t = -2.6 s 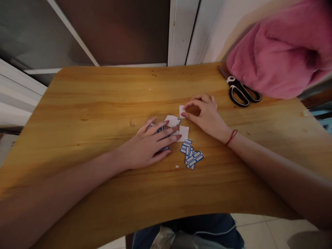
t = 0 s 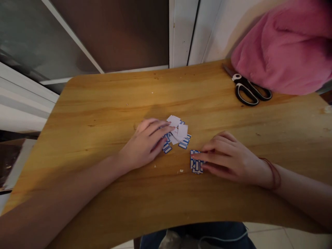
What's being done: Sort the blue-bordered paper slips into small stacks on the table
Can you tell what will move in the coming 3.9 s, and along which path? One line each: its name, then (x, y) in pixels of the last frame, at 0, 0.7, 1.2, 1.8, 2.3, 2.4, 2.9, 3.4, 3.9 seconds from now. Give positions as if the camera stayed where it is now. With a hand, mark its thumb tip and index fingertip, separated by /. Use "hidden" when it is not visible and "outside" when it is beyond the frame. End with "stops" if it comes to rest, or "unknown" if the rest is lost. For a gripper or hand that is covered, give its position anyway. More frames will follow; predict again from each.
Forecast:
blue-bordered paper slip with white back: (196, 160) (206, 140) (206, 140) (206, 140) hidden hidden hidden hidden hidden
blue-bordered paper slip with white back: hidden (153, 143) (152, 147) (187, 176) (205, 141) (205, 142) (206, 145) stops
blue-bordered paper slip with white back: (144, 134) (144, 134) (144, 134) (144, 134) (145, 135) (146, 134) (154, 138) (149, 135) hidden
left hand: (165, 140)/(175, 130) (151, 132)/(153, 125) (152, 141)/(149, 142) (181, 185)/(184, 186) (149, 130)/(148, 129) (152, 137)/(152, 134) (164, 149)/(163, 143) (151, 137)/(147, 136) (162, 149)/(165, 146)
right hand: (204, 164)/(192, 158) (203, 162)/(193, 160) (190, 206)/(177, 203) (192, 177)/(188, 174) (209, 135)/(202, 134) (210, 137)/(202, 135) (210, 139)/(200, 140) stops

